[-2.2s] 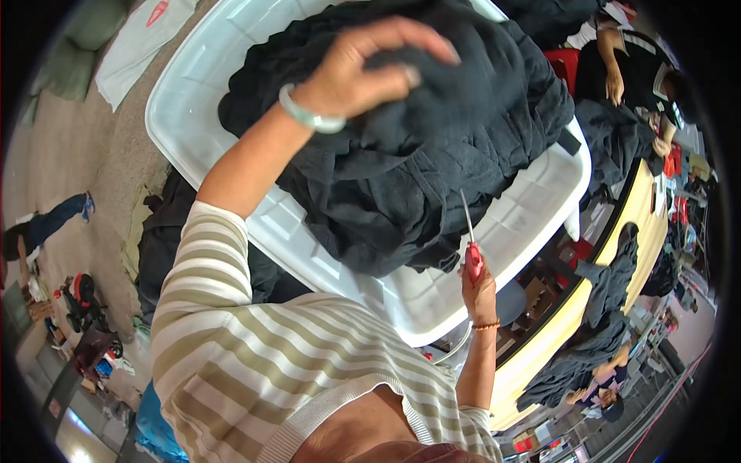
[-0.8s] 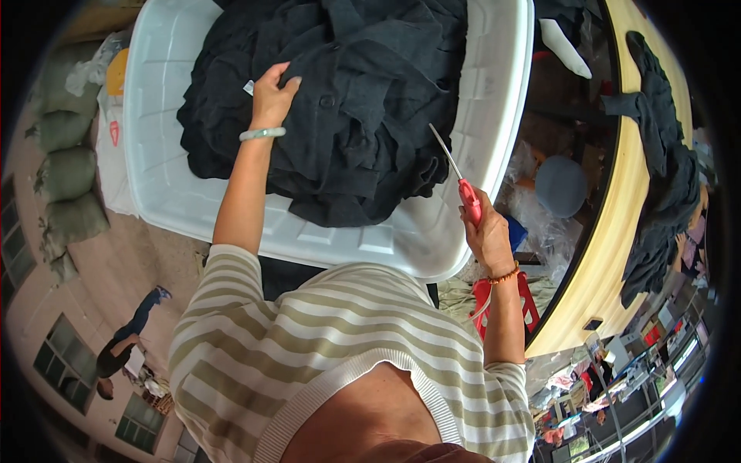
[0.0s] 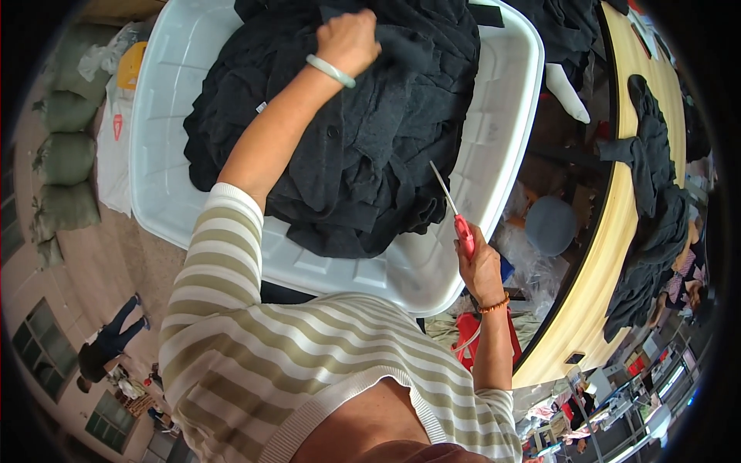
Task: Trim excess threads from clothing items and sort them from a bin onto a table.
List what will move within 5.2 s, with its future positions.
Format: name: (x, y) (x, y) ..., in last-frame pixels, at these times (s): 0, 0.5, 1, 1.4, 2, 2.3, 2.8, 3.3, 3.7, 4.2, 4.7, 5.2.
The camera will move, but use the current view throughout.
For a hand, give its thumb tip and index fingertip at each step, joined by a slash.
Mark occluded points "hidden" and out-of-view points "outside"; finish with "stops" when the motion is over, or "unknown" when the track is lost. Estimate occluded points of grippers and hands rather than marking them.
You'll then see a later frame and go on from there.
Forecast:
red air blow gun: (463, 234) (450, 202) (437, 90) (393, 219) (390, 192) (396, 246) (381, 230) (541, 201) (631, 186) (686, 178) (542, 219) (526, 224)
black buttoned cardigan: (353, 127) (353, 126) (353, 126) (353, 126) (353, 126) (346, 122) (332, 108) (381, 183) (498, 223) (696, 171) hidden hidden
black buttoned cardigan: hidden hidden hidden hidden hidden hidden hidden hidden hidden (365, 177) (351, 165) (347, 161)
left hand: (380, 48)/(369, 30) (384, 81)/(386, 62) (382, 95)/(382, 76) (330, 168)/(336, 138) (317, 192)/(301, 159) (287, 177)/(271, 165) (292, 166)/(268, 146) (293, 319)/(294, 302) (426, 389)/(433, 375) (477, 308)/(486, 288) (376, 152)/(381, 142) (342, 59)/(339, 56)
right hand: (459, 243)/(467, 223) (449, 215)/(454, 193) (438, 111)/(451, 96) (402, 234)/(405, 211) (401, 209)/(405, 183) (405, 258)/(405, 241) (408, 246)/(410, 236) (382, 241)/(378, 223) (566, 229)/(559, 201) (667, 171)/(660, 174) (531, 227)/(532, 227) (510, 234)/(514, 225)

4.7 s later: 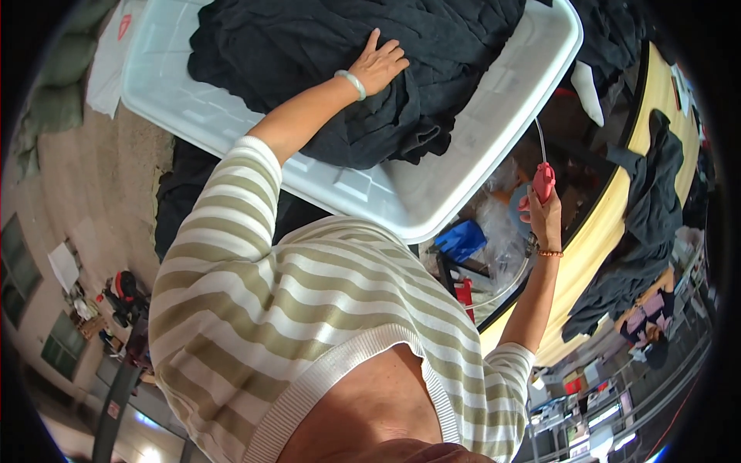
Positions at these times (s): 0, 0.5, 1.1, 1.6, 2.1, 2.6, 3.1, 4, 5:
red air blow gun: (543, 182) (530, 175) (504, 141) (452, 116) (450, 107) (427, 139) (345, 82) (361, 75) (407, 105)
black buttoned cardigan: (370, 64) (368, 60) (332, 36) (345, 35) (339, 47) (340, 58) (322, 64) (331, 60) (323, 70)
left hand: (394, 69)/(402, 61) outside (417, 143)/(414, 139) (297, 24)/(292, 19) (419, 118)/(424, 102) (370, 103)/(366, 74) (326, 83)/(325, 69) (313, 47)/(302, 27) (349, 121)/(306, 78)
right hand: (530, 186)/(531, 187) (513, 179)/(517, 174) (490, 148)/(495, 145) (440, 125)/(451, 110) (440, 117)/(450, 96) (429, 151)/(434, 130) (351, 94)/(354, 79) (362, 87)/(367, 69) (404, 123)/(414, 104)

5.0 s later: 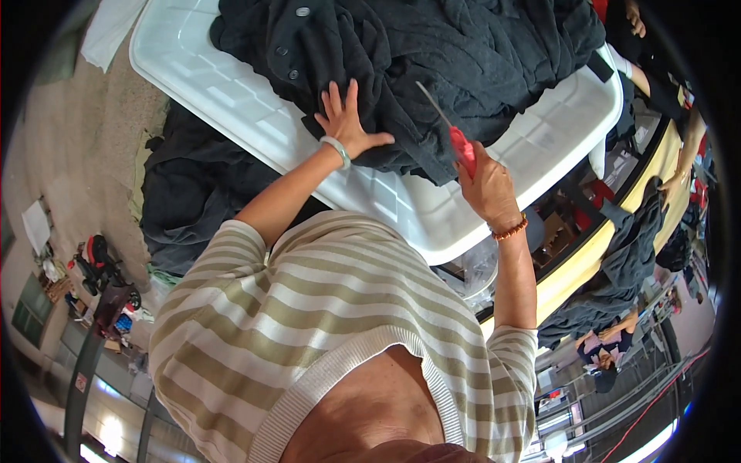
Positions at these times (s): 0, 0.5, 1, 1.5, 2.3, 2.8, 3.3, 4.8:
red air blow gun: (462, 148) (483, 205) (492, 228) (446, 234) (521, 230) (550, 229) (527, 225) (517, 206)
black buttoned cardigan: (370, 75) (378, 87) (415, 82) (423, 150) (684, 273) (663, 120) (663, 120) hidden
black buttoned cardigan: hidden hidden hidden hidden (500, 140) (500, 140) (426, 96) (464, 79)
left hand: (387, 136)/(352, 80) (330, 66)/(313, 59) (413, 131)/(431, 107) (448, 309)/(453, 305) (532, 325)/(541, 322) (420, 165)/(424, 150) (398, 71)/(397, 64) (480, 74)/(482, 50)
right hand: (456, 166)/(468, 149) (475, 216)/(487, 203) (487, 237)/(494, 227) (450, 245)/(451, 233) (648, 306)/(644, 306) (540, 230)/(542, 226) (516, 227)/(528, 213) (508, 211)/(525, 191)

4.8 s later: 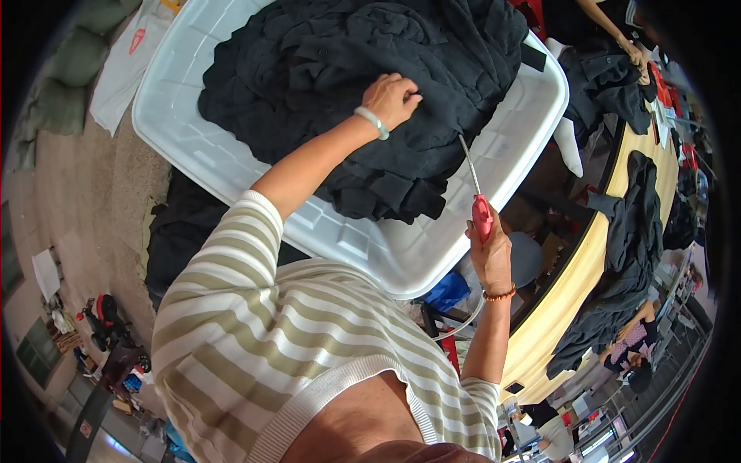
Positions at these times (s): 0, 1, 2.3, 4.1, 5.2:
red air blow gun: (482, 216) (466, 165) (487, 124) (471, 148) (471, 148)
black buttoned cardigan: (388, 104) (396, 97) (376, 94) (395, 114) (515, 137)
left hand: (420, 102)/(417, 79) (416, 90)/(416, 77) (307, 68)/(309, 61) unknown
right hand: (472, 224)/(486, 200) (458, 179)/(470, 166) (477, 131)/(496, 130) (683, 139)/(680, 118) (638, 185)/(640, 154)

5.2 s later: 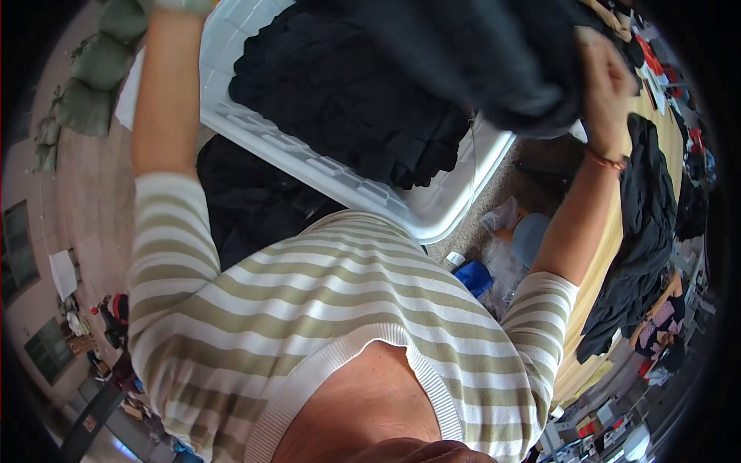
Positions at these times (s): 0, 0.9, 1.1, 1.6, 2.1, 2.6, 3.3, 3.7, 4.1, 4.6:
black buttoned cardigan: (486, 52) (390, 104) (392, 114) (382, 101) (382, 74) (381, 69) (373, 80) (364, 77) (361, 65) (362, 56)
right hand: (582, 41)/(577, 25) (429, 174)/(429, 165) (421, 167)/(421, 157) (441, 110)/(436, 104) (477, 53)/(475, 53) (475, 25)/(476, 27) (363, 68)/(358, 63) (368, 57)/(368, 55) (370, 65)/(367, 60) (374, 68)/(367, 62)

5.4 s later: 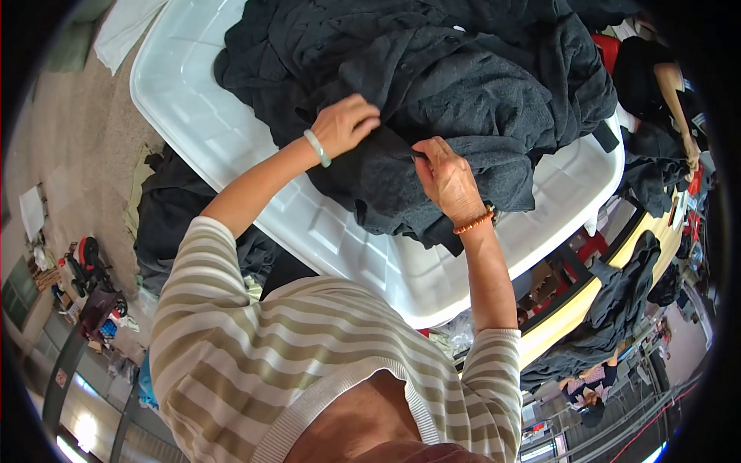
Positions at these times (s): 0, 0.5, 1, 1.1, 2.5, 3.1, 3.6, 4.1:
black buttoned cardigan: (428, 122) (428, 128) (432, 134) (437, 134) (453, 138) (456, 141) (448, 145) (434, 149)
left hand: (373, 120)/(375, 113) (418, 62)/(417, 54) (433, 129)/(432, 126) (424, 141)/(423, 139) (431, 114)/(432, 113) (425, 135)/(423, 136) (405, 141)/(412, 136) (389, 147)/(393, 142)
right hand: (422, 159)/(420, 149) (431, 150)/(429, 139) (432, 155)/(433, 143) (428, 163)/(432, 149) (426, 147)/(433, 140) (431, 155)/(435, 144) (418, 160)/(423, 148) (410, 165)/(406, 158)

